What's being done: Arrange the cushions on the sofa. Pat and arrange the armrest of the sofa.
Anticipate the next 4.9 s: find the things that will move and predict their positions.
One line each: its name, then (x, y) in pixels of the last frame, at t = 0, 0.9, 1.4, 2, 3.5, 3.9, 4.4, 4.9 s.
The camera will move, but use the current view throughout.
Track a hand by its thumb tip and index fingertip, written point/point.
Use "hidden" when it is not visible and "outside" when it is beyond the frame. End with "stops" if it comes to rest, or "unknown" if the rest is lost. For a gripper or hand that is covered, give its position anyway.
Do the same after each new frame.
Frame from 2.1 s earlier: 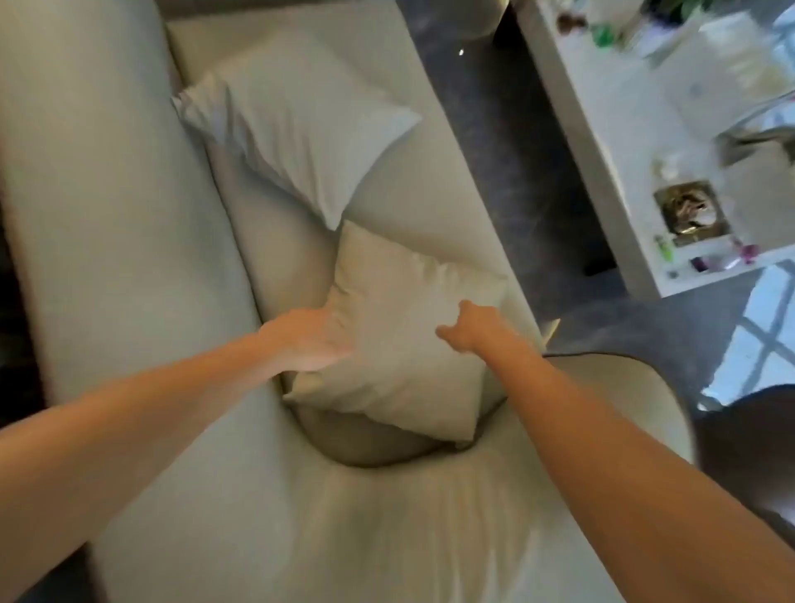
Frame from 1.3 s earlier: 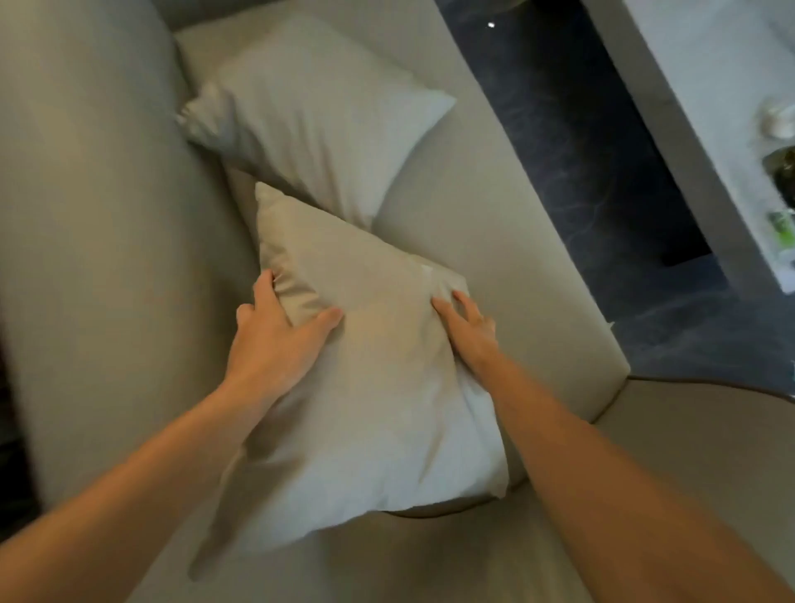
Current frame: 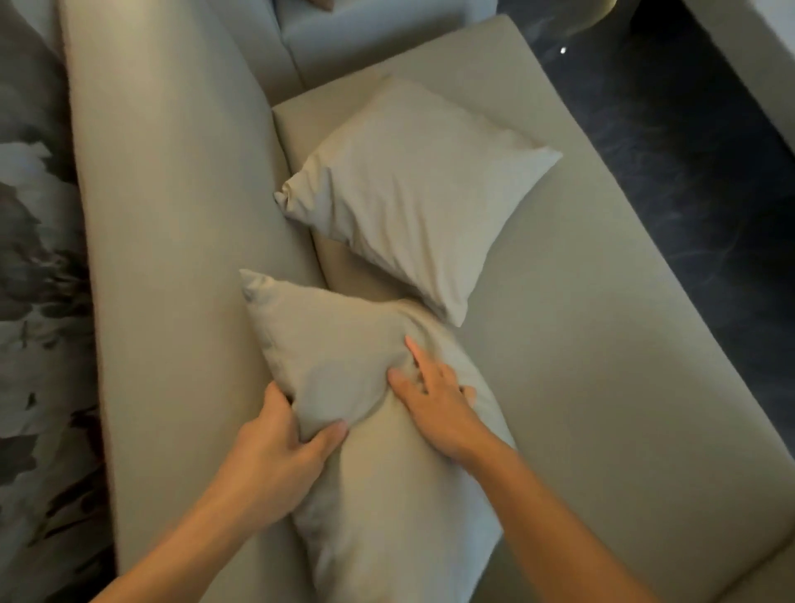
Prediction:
light beige cushion: (385, 448) (355, 273) stops
light beige cushion: (416, 189) (413, 177) (292, 131) (310, 101) stops
cream sofa section with curved armrest: (447, 410) (447, 410) (447, 410) (447, 410) outside outside (468, 571) outside
left hand: (341, 428)/(312, 398) (385, 103)/(355, 108) (259, 175)/(257, 118) (217, 434)/(178, 395) outside outside outside outside
right hand: (388, 372)/(403, 338) (460, 193)/(484, 188) (315, 139)/(348, 149) (483, 449)/(484, 411) outside outside outside outside

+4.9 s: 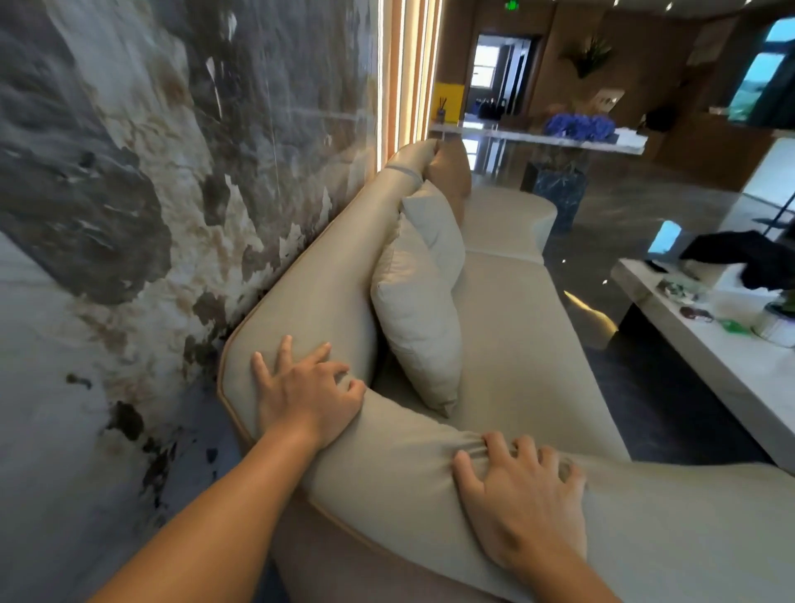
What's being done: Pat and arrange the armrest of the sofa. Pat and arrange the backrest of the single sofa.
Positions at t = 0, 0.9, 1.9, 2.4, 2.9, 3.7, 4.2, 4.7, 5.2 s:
cream sofa section with curved armrest: (466, 404) outside stops

